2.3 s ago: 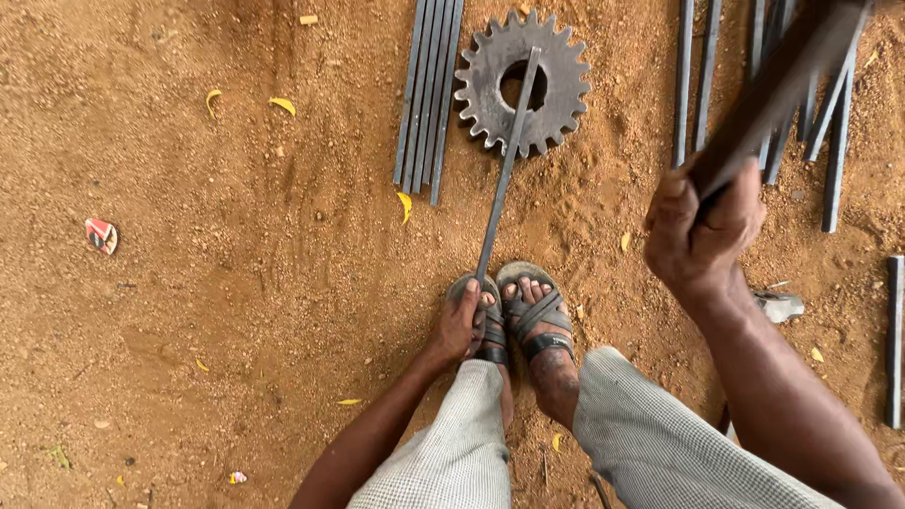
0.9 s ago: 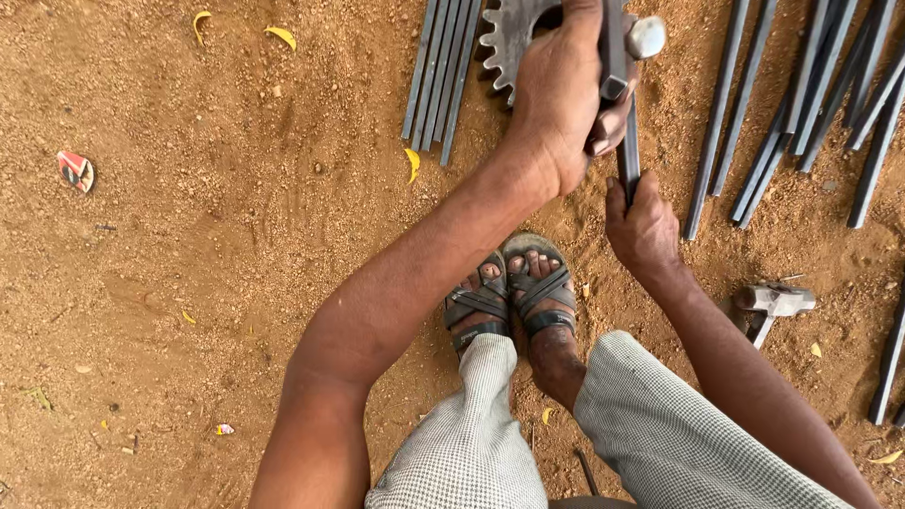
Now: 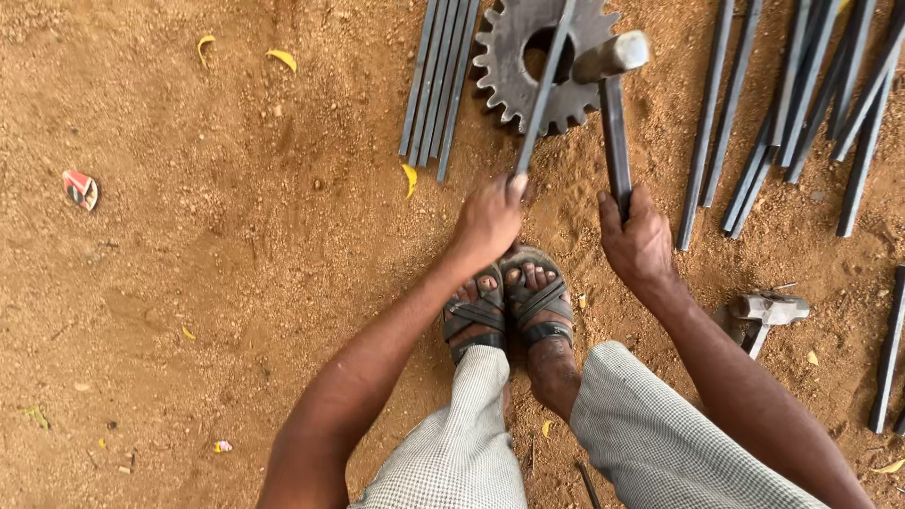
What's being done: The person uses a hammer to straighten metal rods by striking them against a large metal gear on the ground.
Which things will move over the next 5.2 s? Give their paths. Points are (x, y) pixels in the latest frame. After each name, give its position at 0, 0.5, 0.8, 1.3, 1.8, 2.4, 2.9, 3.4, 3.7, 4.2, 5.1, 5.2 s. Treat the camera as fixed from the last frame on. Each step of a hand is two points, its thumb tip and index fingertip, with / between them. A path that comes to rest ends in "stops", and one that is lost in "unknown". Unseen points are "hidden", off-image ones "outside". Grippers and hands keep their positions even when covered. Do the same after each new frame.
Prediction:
small metal-handled hammer: (614, 124) (712, 91) (619, 103) (604, 135) (613, 158) (615, 161) (616, 158) (609, 132) (622, 104) (596, 89) (620, 135) (620, 136)
square steel rod: (546, 88) (537, 103) (537, 95) (571, 61) (604, 48) (603, 56) (593, 58) (546, 92) (544, 100) (537, 103) (588, 44) (592, 46)
left hand: (518, 181)/(517, 199) (505, 207)/(503, 249) (504, 206)/(503, 248) (555, 88)/(583, 117) (570, 8)/(605, 63) (581, 21)/(629, 41) (573, 16)/(620, 49) (527, 174)/(538, 196) (507, 193)/(517, 222) (504, 201)/(505, 239) (565, 12)/(595, 64) (566, 14)/(597, 64)
right hand: (607, 195)/(619, 209) (645, 162)/(643, 164) (611, 178)/(621, 180) (604, 202)/(617, 214) (607, 203)/(618, 213) (607, 202)/(619, 212) (605, 202)/(619, 213) (605, 200)/(617, 212) (614, 196)/(625, 214) (602, 170)/(610, 183) (614, 198)/(623, 209) (614, 199)/(624, 210)

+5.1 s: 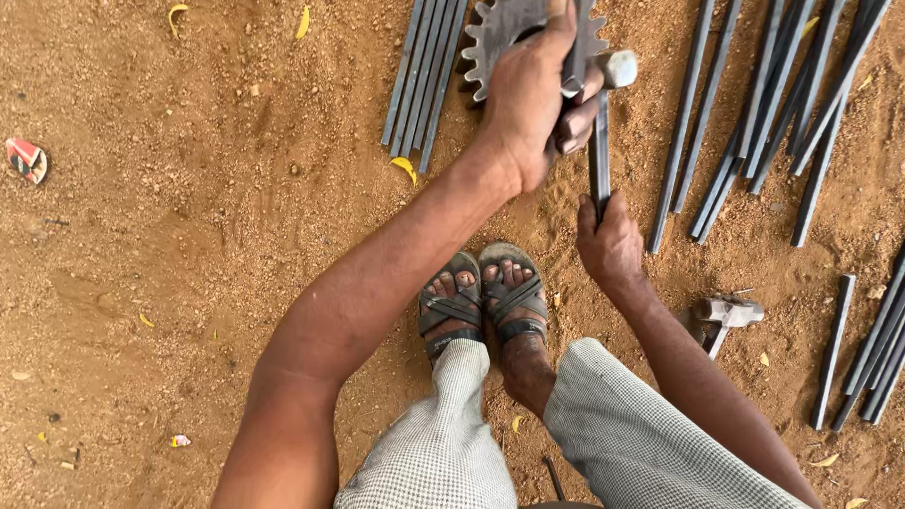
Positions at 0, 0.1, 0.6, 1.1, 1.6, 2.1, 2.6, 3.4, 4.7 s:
small metal-handled hammer: (600, 139) (599, 140) (601, 142) (601, 131) (601, 116) (571, 101) (599, 127) (604, 137) (597, 249)
square steel rod: (577, 42) (581, 45) (580, 42) (556, 65) (526, 100) (517, 104) (535, 73) (582, 41) (421, 2)
left hand: (556, 9)/(582, 64) (557, 10)/(584, 64) (560, 7)/(576, 59) (547, 67)/(558, 104) (480, 200)/(479, 224) (471, 194)/(472, 236) (508, 153)/(527, 152) outside/(593, 51) (391, 365)/(354, 324)
right hand: (590, 200)/(599, 211) (591, 201)/(600, 212) (591, 201)/(600, 212) (590, 201)/(598, 212) (591, 199)/(602, 217) (578, 173)/(595, 178) (589, 197)/(596, 212) (592, 196)/(602, 207) (601, 315)/(615, 312)

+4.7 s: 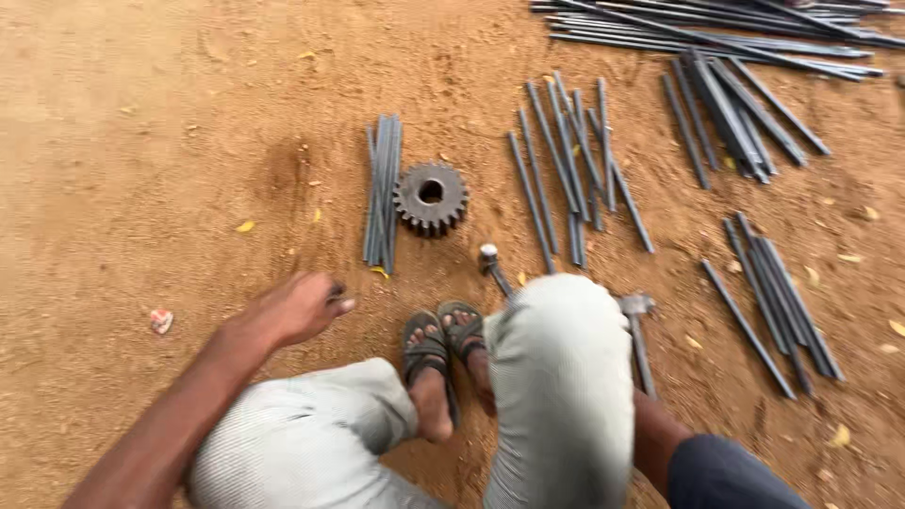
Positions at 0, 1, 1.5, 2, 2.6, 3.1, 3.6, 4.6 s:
small metal-handled hammer: (499, 276) (514, 313) (521, 326) (517, 320) (521, 332) (518, 325) (521, 321) (530, 321)
square steel rod: (532, 202) (532, 202) (532, 202) (532, 202) (528, 199) (439, 179) (437, 156) (432, 161)
left hand: (353, 301)/(335, 293) (515, 234)/(508, 240) (555, 250)/(546, 250) (543, 247)/(525, 247) (547, 248)/(537, 251) (418, 221)/(410, 230) (428, 168)/(441, 175) (414, 152)/(440, 164)
right hand: (521, 318)/(535, 319) (526, 350)/(535, 349) (532, 349)/(540, 347) (526, 357)/(536, 356) (529, 363)/(538, 363) (527, 358)/(537, 359) (532, 355)/(541, 358) (535, 354)/(546, 360)

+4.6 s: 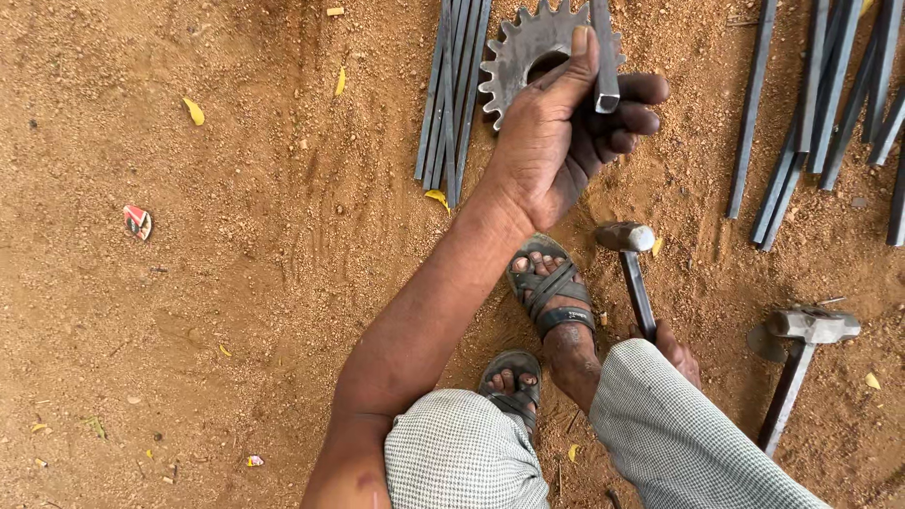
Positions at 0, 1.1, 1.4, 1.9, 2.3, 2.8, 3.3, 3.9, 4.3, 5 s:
small metal-handled hammer: (635, 283) (605, 108) (722, 67) (642, 134) (631, 147) (636, 155) (639, 156) (639, 119) (604, 113) (617, 115)
square steel rod: (604, 45) (556, 101) (545, 125) (557, 93) (594, 55) (614, 62) (605, 66) (553, 87) (549, 103) (538, 112)
left hand: (581, 38)/(636, 76) (513, 229)/(524, 266) (504, 250)/(512, 289) (528, 201)/(549, 211) (564, 31)/(610, 78) (589, 25)/(620, 58) (579, 24)/(627, 49) (521, 165)/(533, 180) (515, 197)/(521, 215) (499, 227)/(513, 245)
right hand: (630, 332)/(642, 340) (621, 183)/(629, 195) (657, 156)/(659, 164) (634, 212)/(644, 224) (624, 217)/(636, 230) (632, 216)/(644, 227) (633, 215)/(643, 226) (639, 211)/(651, 228) (615, 186)/(627, 199) (626, 196)/(638, 205)

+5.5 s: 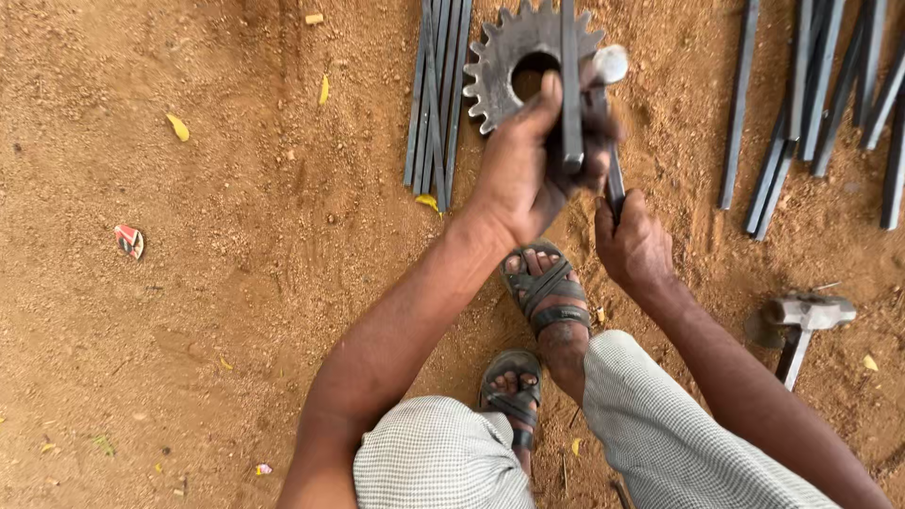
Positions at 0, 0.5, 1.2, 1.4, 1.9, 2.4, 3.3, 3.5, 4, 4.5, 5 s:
small metal-handled hammer: (609, 148) (614, 164) (609, 114) (715, 83) (700, 49) (615, 118) (623, 159) (623, 165) (604, 130) stops
square steel rod: (570, 78) (588, 79) (540, 122) (540, 122) (535, 113) (527, 137) (572, 80) (571, 82) (522, 140) (407, 108) (498, 46)
left hand: (547, 81)/(600, 70) (551, 48)/(616, 58) (509, 224)/(516, 245) (504, 237)/(525, 264) (505, 242)/(517, 276) (497, 256)/(503, 296) (534, 41)/(589, 97) (538, 41)/(588, 94) (480, 255)/(463, 268) (368, 89)/(423, 156) (524, 95)/(509, 3)
right hand: (608, 201)/(618, 215) (609, 203)/(621, 213) (613, 203)/(625, 219) (660, 189)/(672, 196) (660, 154)/(670, 168) (623, 194)/(633, 210) (614, 204)/(627, 212) (611, 204)/(626, 212) (609, 203)/(620, 211) (610, 201)/(621, 212) (610, 199)/(617, 202)

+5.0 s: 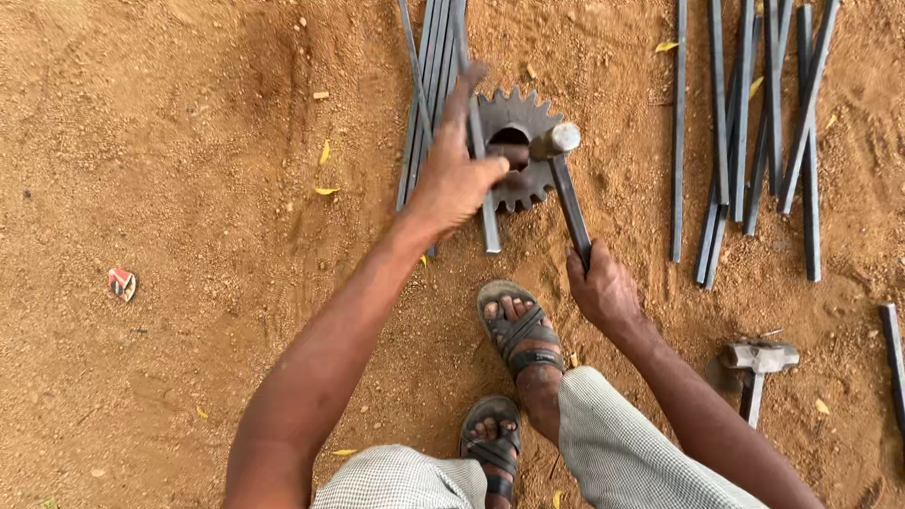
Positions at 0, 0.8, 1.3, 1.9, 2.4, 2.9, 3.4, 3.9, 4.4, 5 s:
small metal-handled hammer: (566, 191) (575, 201) (577, 199) (662, 148) (645, 135) (572, 197) (580, 217) stops
square steel rod: (475, 124) (517, 113) (524, 125) (498, 171) (492, 199) (505, 169) (535, 137) (534, 149) (535, 156) (534, 161)
left hand: (497, 162)/(484, 93) (504, 123)/(539, 125) (503, 110)/(545, 114) (462, 287)/(454, 262) (456, 311)/(443, 285) (470, 276)/(482, 274) (521, 142)/(562, 136) (511, 141)/(555, 137) (513, 139)/(554, 147) (511, 148)/(553, 155)
right hand: (576, 252)/(583, 255) (578, 253)/(589, 264) (582, 252)/(591, 261) (617, 238)/(630, 231) (605, 214)/(614, 216) (582, 260)/(592, 272) (579, 255)/(589, 265) stops

